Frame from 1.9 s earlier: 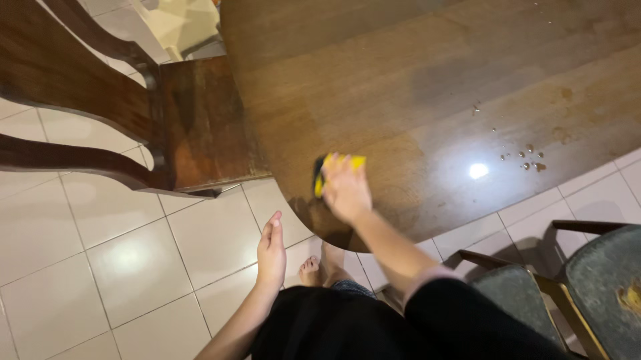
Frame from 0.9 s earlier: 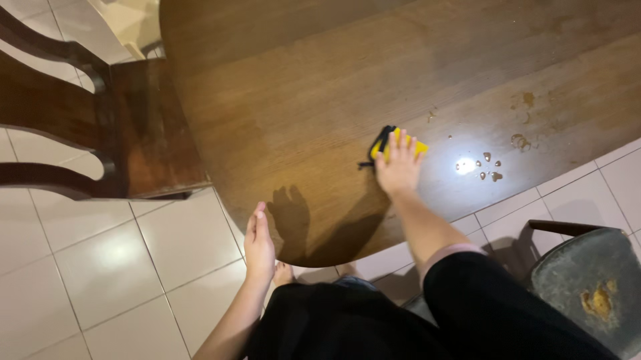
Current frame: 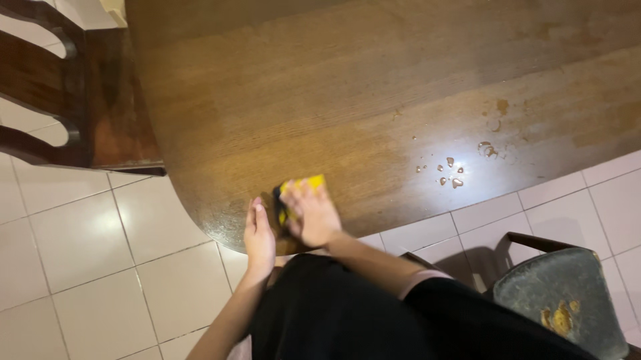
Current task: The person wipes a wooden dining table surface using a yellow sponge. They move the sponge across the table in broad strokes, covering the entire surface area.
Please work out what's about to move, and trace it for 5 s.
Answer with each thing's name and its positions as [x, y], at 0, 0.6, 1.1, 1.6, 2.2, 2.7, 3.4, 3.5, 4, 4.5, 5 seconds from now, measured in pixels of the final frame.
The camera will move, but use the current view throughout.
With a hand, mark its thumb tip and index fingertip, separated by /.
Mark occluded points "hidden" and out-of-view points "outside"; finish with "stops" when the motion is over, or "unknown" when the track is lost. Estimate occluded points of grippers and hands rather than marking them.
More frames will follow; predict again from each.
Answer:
yellow and black sponge cloth: [301, 201] [355, 177] [411, 160] [340, 214] [368, 175] [392, 126] [357, 104] [307, 145] [369, 78] [311, 134] [267, 203]
left hand: [258, 206]/[257, 197] [273, 201]/[274, 192] [276, 196]/[277, 189] [284, 195]/[284, 186] [315, 189]/[313, 180] [300, 202]/[298, 190] [282, 208]/[275, 193] [282, 205]/[276, 190] [258, 212]/[252, 199] [259, 207]/[253, 194] [226, 208]/[221, 194]
right hand: [296, 220]/[290, 190] [337, 198]/[346, 171] [391, 166]/[405, 142] [338, 235]/[326, 208] [358, 190]/[358, 161] [379, 139]/[387, 115] [336, 116]/[344, 96] [295, 169]/[294, 145] [348, 78]/[357, 51] [311, 155]/[301, 141] [262, 220]/[245, 208]

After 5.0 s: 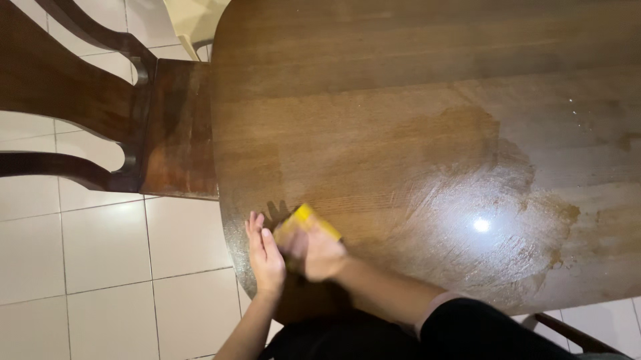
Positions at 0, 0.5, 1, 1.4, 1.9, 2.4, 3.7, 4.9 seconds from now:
yellow and black sponge cloth: [304, 233] [371, 138] [360, 146] [288, 185] [334, 91] [342, 46] [261, 242] [309, 159]
left hand: [266, 232]/[263, 216] [259, 231]/[255, 214] [263, 212]/[258, 194] [265, 205]/[258, 184] [256, 210]/[247, 186] [254, 204]/[246, 178] [235, 219]/[222, 192] [283, 237]/[269, 209]
right hand: [296, 250]/[282, 234] [349, 137]/[357, 113] [351, 162]/[340, 140] [277, 216]/[262, 195] [322, 102]/[312, 81] [317, 41]/[318, 11] [252, 272]/[233, 265] [307, 152]/[285, 147]

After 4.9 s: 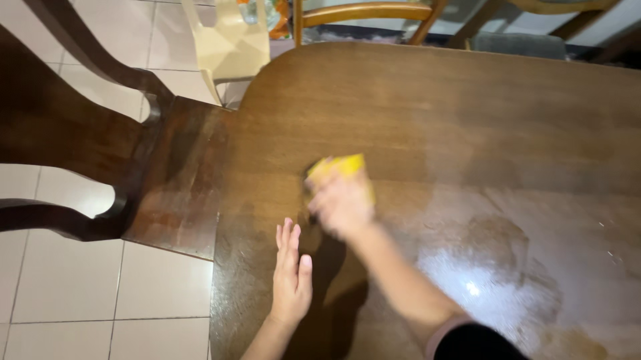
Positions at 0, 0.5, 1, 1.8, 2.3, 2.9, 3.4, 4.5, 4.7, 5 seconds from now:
yellow and black sponge cloth: [339, 183] [414, 179] [360, 266] [373, 277] [297, 262] [426, 238] [408, 282] [434, 310] [373, 330] [508, 336]
left hand: [306, 257]/[295, 227] [312, 270]/[302, 241] [312, 279]/[304, 249] [310, 288]/[304, 259] [310, 296]/[306, 264] [299, 302]/[294, 273] [312, 316]/[306, 286] [347, 352]/[342, 320] [357, 346]/[354, 315] [379, 346]/[375, 315]
right hand: [338, 176]/[315, 169] [391, 174]/[402, 153] [386, 252]/[379, 237] [360, 295]/[357, 271] [315, 261]/[296, 245] [378, 248]/[390, 225] [391, 294]/[391, 273] [413, 316]/[416, 293] [354, 351]/[350, 321] [485, 333]/[487, 309]

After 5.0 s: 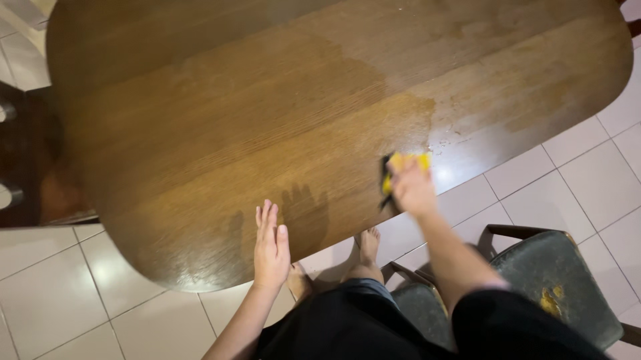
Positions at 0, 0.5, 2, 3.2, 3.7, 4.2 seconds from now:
yellow and black sponge cloth: [406, 175] [357, 212] [351, 199] [492, 98] [331, 158] [389, 91]
left hand: [282, 226]/[274, 205] [337, 193]/[327, 173] [349, 184]/[338, 166] [362, 176]/[348, 161] [344, 187]/[327, 171] [331, 172]/[316, 156]
right hand: [388, 182]/[385, 162] [347, 235]/[335, 219] [351, 223]/[340, 210] [458, 101]/[462, 79] [336, 181]/[313, 168] [374, 107]/[367, 87]

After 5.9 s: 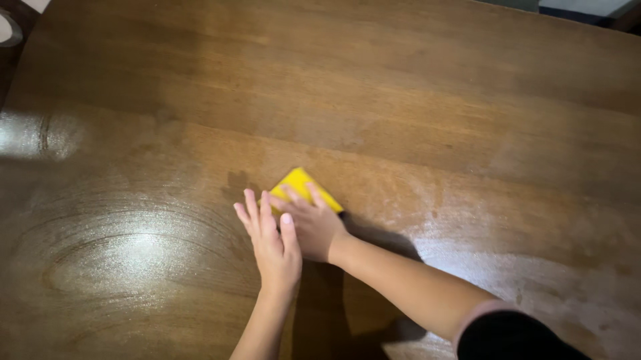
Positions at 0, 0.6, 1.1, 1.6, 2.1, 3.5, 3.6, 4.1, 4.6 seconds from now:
yellow and black sponge cloth: [302, 197] [471, 89] [228, 92] outside [338, 57] [485, 147] [514, 144] [276, 253] [387, 167]
left hand: [287, 217]/[265, 194] [279, 214]/[262, 190] [264, 210]/[246, 184] [257, 211]/[243, 182] [278, 218]/[263, 189] [295, 241]/[281, 213] [296, 242]/[283, 214] [330, 248]/[317, 217] [311, 266]/[296, 238]
right hand: [283, 233]/[268, 205] [441, 80]/[454, 55] [211, 111]/[191, 95] outside [316, 77]/[316, 51] [454, 151]/[464, 131] [474, 125]/[496, 105] [274, 271]/[261, 246] [360, 178]/[364, 155]

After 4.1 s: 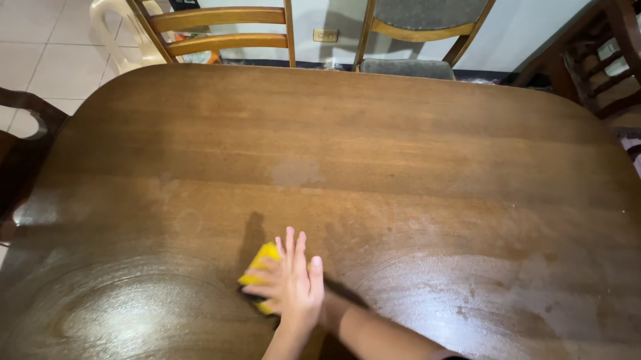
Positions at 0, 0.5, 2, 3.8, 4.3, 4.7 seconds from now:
yellow and black sponge cloth: [268, 277] [360, 189] [439, 258] outside outside outside
left hand: [315, 260]/[301, 235] [300, 282]/[285, 259] [334, 321]/[321, 295] outside/[364, 356] outside outside
right hand: [268, 294]/[254, 273] [338, 201]/[339, 181] [414, 270]/[416, 248] outside/[481, 347] outside [565, 359]/[579, 336]

